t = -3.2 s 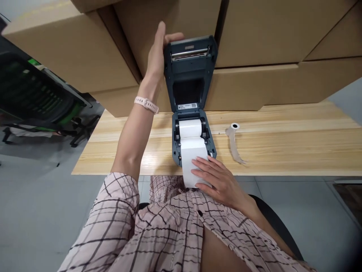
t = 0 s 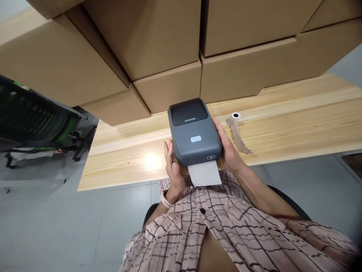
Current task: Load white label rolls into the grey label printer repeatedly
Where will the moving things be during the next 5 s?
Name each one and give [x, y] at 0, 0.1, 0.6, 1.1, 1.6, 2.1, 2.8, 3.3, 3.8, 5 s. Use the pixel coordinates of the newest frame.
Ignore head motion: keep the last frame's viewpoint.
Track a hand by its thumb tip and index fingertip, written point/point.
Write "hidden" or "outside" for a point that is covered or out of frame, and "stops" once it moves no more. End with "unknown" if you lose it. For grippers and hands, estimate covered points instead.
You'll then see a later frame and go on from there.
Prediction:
grey label printer: [193, 132] [194, 132] [188, 112] [187, 110] stops
large white label roll: hidden hidden [190, 126] [190, 126] [190, 128] [227, 100] [212, 106] stops
small white label roll: [235, 119] [235, 119] [235, 119] [235, 119] [235, 119] [235, 119] [234, 119] [208, 132] [192, 137] [192, 136]
left hand: [174, 163]/[171, 143] [171, 160]/[169, 140] [177, 123]/[168, 108] [183, 133]/[169, 112] [180, 135]/[166, 110] [182, 135]/[167, 112] [182, 134]/[169, 113] [181, 135]/[170, 112] [181, 134]/[171, 111] [182, 128]/[174, 113]
right hand: [219, 135]/[212, 117] [226, 129]/[212, 113] [198, 53]/outside [192, 87]/[189, 64] [188, 137]/[175, 116] [225, 110]/[215, 77] [235, 121]/[226, 112] [209, 139]/[196, 131] [191, 143]/[185, 128] [194, 169]/[189, 157]

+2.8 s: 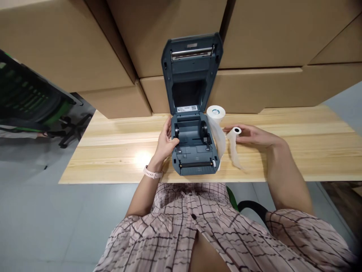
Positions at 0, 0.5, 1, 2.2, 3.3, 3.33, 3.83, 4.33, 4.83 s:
small white label roll: [236, 133] [211, 143] [193, 145] [194, 144] [193, 146] [192, 146] [193, 144] stops
left hand: [182, 139]/[172, 116] [180, 141]/[172, 116] [181, 140]/[174, 115] [183, 134]/[176, 117] [183, 133]/[182, 122] [183, 132]/[182, 122] [181, 132]/[181, 123] [181, 132]/[181, 124] [183, 136]/[182, 126]
right hand: [236, 135]/[228, 125] [211, 151]/[198, 140] [190, 151]/[186, 135] [191, 179]/[187, 165] [205, 171]/[194, 169] [205, 171]/[194, 169] [206, 173]/[194, 171] [207, 173]/[197, 171] [191, 141]/[185, 140]

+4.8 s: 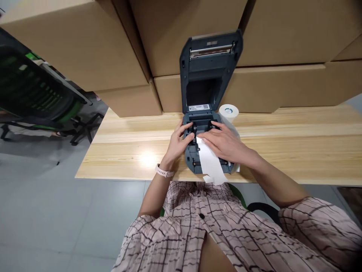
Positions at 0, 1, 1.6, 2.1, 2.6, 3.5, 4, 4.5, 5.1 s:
grey label printer: [202, 115] [205, 114] [211, 140] [210, 140] [208, 139] [208, 137] [215, 132] [205, 113] [202, 113]
left hand: [195, 134]/[193, 124] [185, 126]/[183, 120] [202, 127]/[205, 118] [237, 134]/[231, 122] [192, 180]/[192, 190] [186, 170]/[188, 173] [179, 142]/[184, 132] [197, 137]/[188, 116] [192, 138]/[183, 114]
right hand: [203, 139]/[196, 139] [224, 53]/[211, 65] [211, 140]/[199, 139] unknown

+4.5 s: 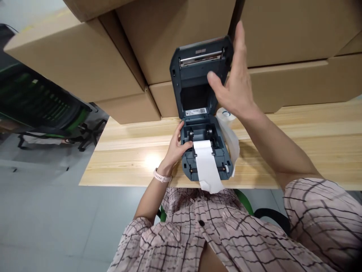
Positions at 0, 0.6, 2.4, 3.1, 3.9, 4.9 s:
large white label roll: [226, 119] [226, 119] [246, 103] [202, 139] stops
small white label roll: [203, 146] [201, 146] [241, 138] stops
left hand: [194, 142]/[185, 121] [191, 143]/[180, 119] [188, 144]/[182, 120] [188, 145]/[183, 122] [186, 145]/[186, 123] [178, 132]/[175, 120]
right hand: [211, 75]/[225, 28] [196, 145]/[193, 145] [228, 116]/[217, 112] [198, 148]/[194, 138] [205, 184]/[197, 166] [249, 115]/[239, 94]

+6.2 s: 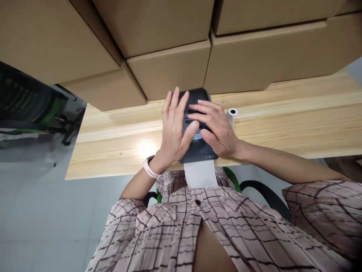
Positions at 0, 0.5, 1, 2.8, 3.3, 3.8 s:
left hand: [199, 123]/[192, 93] [189, 171]/[198, 171] [185, 192]/[189, 162] [169, 156]/[169, 136] [172, 159]/[169, 137] [151, 127]/[154, 105]
right hand: [200, 132]/[184, 116] [212, 136]/[200, 121] [208, 143]/[192, 138] unknown

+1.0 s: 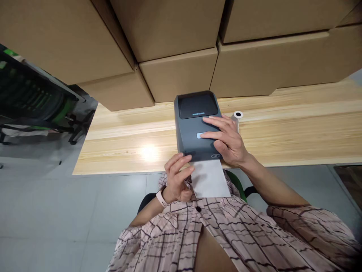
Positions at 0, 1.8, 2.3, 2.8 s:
left hand: [190, 190]/[194, 161] [175, 154]/[175, 135] [179, 156]/[176, 136] [160, 125]/[163, 105]

